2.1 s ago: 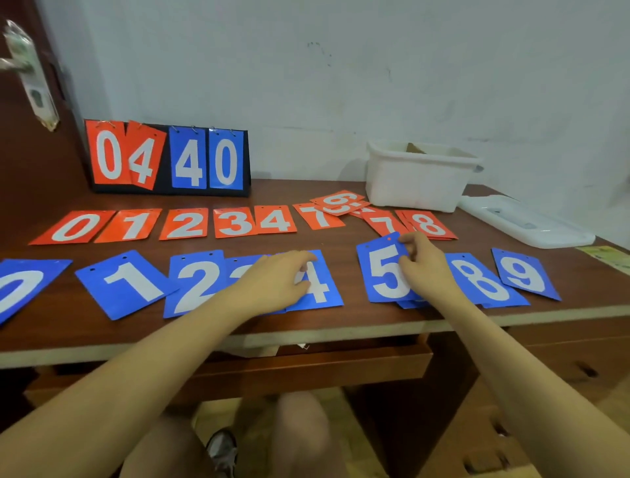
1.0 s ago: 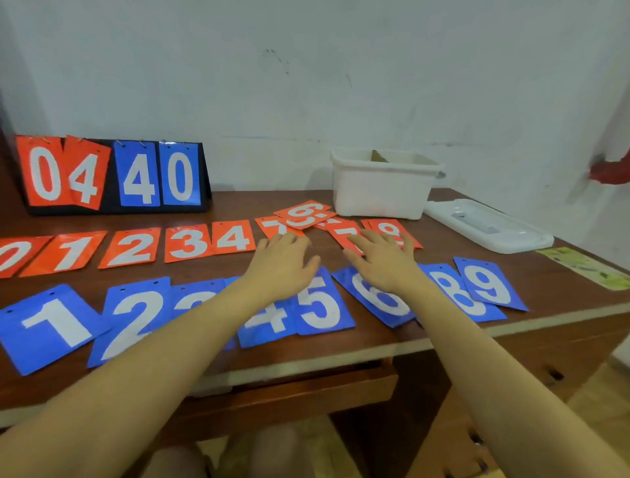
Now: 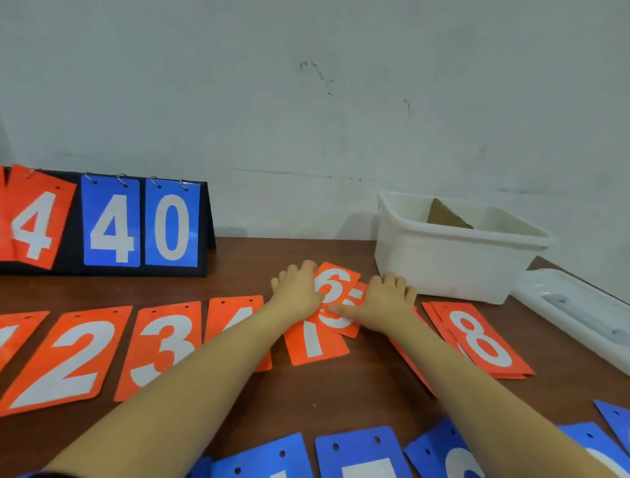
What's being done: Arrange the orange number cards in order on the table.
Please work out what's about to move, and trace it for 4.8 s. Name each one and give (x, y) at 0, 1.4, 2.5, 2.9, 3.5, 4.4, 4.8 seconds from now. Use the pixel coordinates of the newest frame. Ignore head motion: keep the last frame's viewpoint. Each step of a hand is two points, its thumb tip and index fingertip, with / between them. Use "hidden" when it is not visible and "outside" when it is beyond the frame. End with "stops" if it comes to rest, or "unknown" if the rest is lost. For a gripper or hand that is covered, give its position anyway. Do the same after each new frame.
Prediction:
orange number 4 card: (234, 320) (234, 320) (234, 320) (234, 320) (223, 322) (214, 342) (214, 342)
orange number 5 card: (343, 313) (346, 298) (263, 260) (251, 302) (293, 331) (275, 329) (275, 329)
orange number 6 card: (333, 286) (390, 295) (340, 292) (329, 323) (357, 300) (345, 340) (349, 345)
orange number 7 card: (313, 340) (313, 340) (313, 340) (375, 306) (394, 350) (399, 342) (411, 342)
orange number 7 card: (413, 360) (413, 360) (413, 360) (413, 360) (413, 360) (448, 323) (463, 354)
orange number 8 card: (479, 338) (479, 338) (479, 338) (479, 338) (479, 338) (479, 338) (540, 349)
orange number 9 card: hidden hidden hidden hidden hidden (383, 302) (400, 308)
left hand: (323, 287)/(314, 265) (347, 304)/(329, 271) (262, 263)/(247, 212) (243, 302)/(238, 269) (292, 341)/(281, 311) (337, 337)/(328, 314) (381, 295)/(359, 284)
right hand: (329, 305)/(371, 285) (414, 281)/(411, 282) (355, 291)/(346, 277) (352, 300)/(343, 305) (383, 282)/(376, 293) (398, 327)/(394, 303) (447, 322)/(441, 305)

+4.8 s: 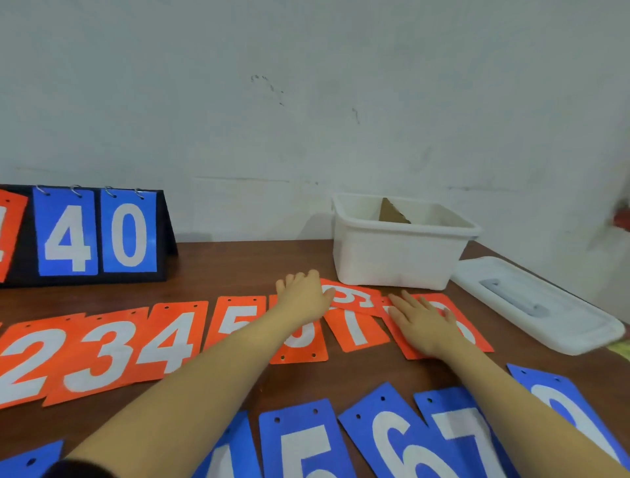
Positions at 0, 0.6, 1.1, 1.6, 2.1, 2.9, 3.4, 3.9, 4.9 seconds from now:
orange number 6 card: (298, 335) (298, 335) (298, 335) (283, 314) (288, 320) stops
orange number 7 card: (354, 327) (354, 327) (354, 327) (349, 319) (371, 320) (371, 320) (371, 320) hidden hidden
orange number 7 card: (404, 335) (419, 345) (419, 345) (419, 345) (419, 345) (416, 321) (353, 295) (342, 313) (342, 313)
orange number 8 card: (455, 322) (484, 328) (484, 328) (484, 328) (484, 328) (484, 328) (484, 328) (464, 330) (403, 320)
orange number 9 card: (349, 298) (347, 293) (363, 266) (393, 276) (402, 286) (492, 281) (437, 303) (466, 280) (493, 333)
left hand: (331, 288)/(314, 279) (340, 295)/(322, 270) (345, 269)/(318, 231) (353, 324)/(341, 296) (385, 321)/(378, 315) (407, 301)/(401, 273) (341, 273)/(332, 249) (430, 312)/(430, 292) (379, 303)/(373, 284)
right hand: (391, 308)/(389, 293) (359, 302)/(368, 285) (388, 264)/(386, 262) (414, 278)/(402, 282) (416, 291)/(406, 296) (520, 293)/(519, 275) (454, 302)/(438, 294) (488, 291)/(475, 276) (423, 286)/(416, 286)

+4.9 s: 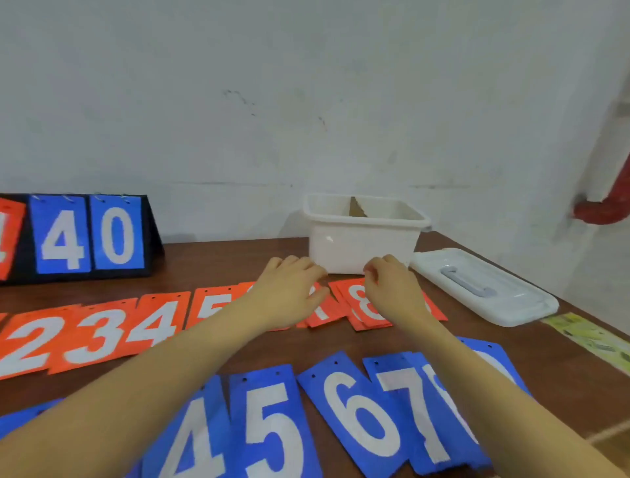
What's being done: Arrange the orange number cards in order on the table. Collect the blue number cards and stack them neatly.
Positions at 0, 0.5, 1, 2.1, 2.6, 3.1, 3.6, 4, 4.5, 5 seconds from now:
blue number 2 card: (25, 419) (25, 419) (25, 419) (25, 419) (25, 419) outside outside outside outside hidden
left hand: (329, 283)/(328, 269) outside outside outside outside outside outside outside outside outside
right hand: (372, 270)/(369, 271) outside outside outside outside outside outside outside outside outside

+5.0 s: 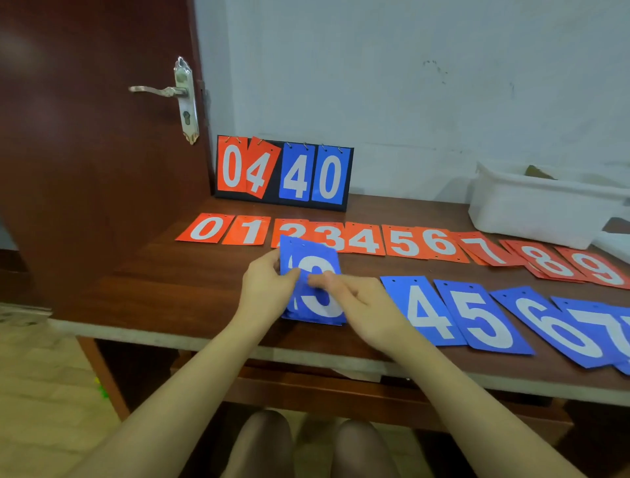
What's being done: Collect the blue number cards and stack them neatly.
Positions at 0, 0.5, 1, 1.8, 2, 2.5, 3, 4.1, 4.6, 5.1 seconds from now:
blue number 3 card: (313, 283) (329, 272) (324, 239) hidden hidden hidden hidden hidden hidden hidden
blue number 4 card: (424, 310) (397, 303) (390, 254) (373, 241) (383, 249) (389, 235) hidden hidden hidden hidden
blue number 5 card: (482, 316) (482, 316) (482, 316) (468, 318) (435, 307) (436, 240) (426, 245) (435, 249) hidden hidden
blue number 6 card: (551, 325) (551, 325) (551, 325) (551, 325) (551, 325) (551, 325) (551, 325) (526, 251) (488, 243) (485, 239)
blue number 7 card: (600, 327) (600, 327) (600, 327) (600, 327) (600, 327) (600, 327) (600, 327) (600, 327) (600, 324) (566, 327)
left hand: (295, 262)/(295, 253) (315, 248)/(311, 238) (305, 222)/(298, 189) (361, 228)/(354, 218) (372, 235)/(363, 227) (377, 224)/(365, 216) (414, 215)/(399, 211) (431, 224)/(408, 216) (466, 230)/(450, 225) (465, 225)/(448, 223)
right hand: (321, 275)/(307, 285) (379, 293)/(410, 282) (384, 233)/(388, 235) (465, 292)/(506, 305) (432, 284)/(480, 296) (454, 222)/(461, 218) (447, 227)/(452, 231) (525, 237)/(526, 239) (546, 273)/(563, 279) (566, 288)/(576, 293)

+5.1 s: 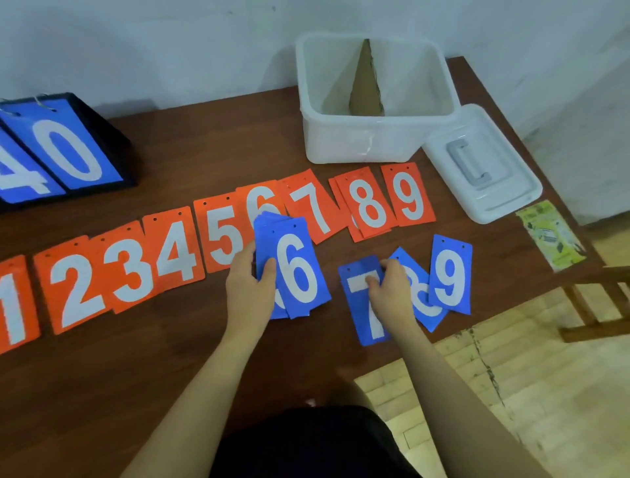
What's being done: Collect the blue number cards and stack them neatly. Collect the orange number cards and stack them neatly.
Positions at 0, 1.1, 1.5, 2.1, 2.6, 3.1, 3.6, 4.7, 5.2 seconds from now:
blue number 7 card: (365, 300) (326, 271) hidden hidden hidden hidden hidden hidden hidden
blue number 8 card: (421, 291) (396, 278) (366, 258) (368, 264) (377, 262) hidden hidden hidden hidden
blue number 9 card: (450, 275) (450, 275) (450, 275) (427, 265) (429, 263) (414, 245) (386, 275) (305, 302) (128, 391)
left hand: (273, 255)/(259, 236) (320, 266)/(300, 247) (338, 256)/(328, 239) (360, 253)/(342, 238) (368, 253)/(351, 238) (398, 237)/(377, 217) (371, 284)/(357, 272) (281, 303)/(269, 279) (113, 411)/(100, 409)
right hand: (368, 271)/(378, 262) (393, 254)/(403, 249) (376, 232)/(383, 234) (417, 262)/(447, 241) (427, 254)/(436, 246) (412, 231)/(416, 206) (395, 255)/(395, 253) (311, 273)/(304, 264) (125, 366)/(114, 334)

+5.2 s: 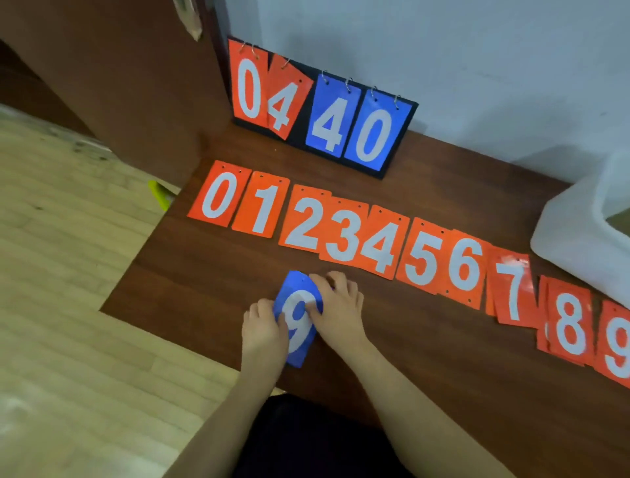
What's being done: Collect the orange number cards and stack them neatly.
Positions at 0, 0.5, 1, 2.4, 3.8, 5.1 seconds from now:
orange number 0 card: (219, 194) (221, 192) (229, 205) hidden hidden hidden
orange number 1 card: (261, 204) (261, 204) (263, 209) (247, 177) hidden hidden
orange number 2 card: (304, 219) (304, 219) (304, 219) (305, 220) (277, 180) hidden
orange number 3 card: (344, 233) (344, 233) (344, 233) (344, 233) (341, 232) (323, 171)
left hand: (281, 324)/(275, 315) (234, 208)/(219, 190) (229, 210)/(190, 190) (233, 158)/(226, 137) (260, 165)/(247, 134) (309, 152)/(307, 120)
right hand: (310, 300)/(312, 272) (280, 208)/(279, 195) (268, 196)/(276, 165) (309, 193)/(324, 174) (337, 224)/(369, 213) (336, 161)/(346, 164)

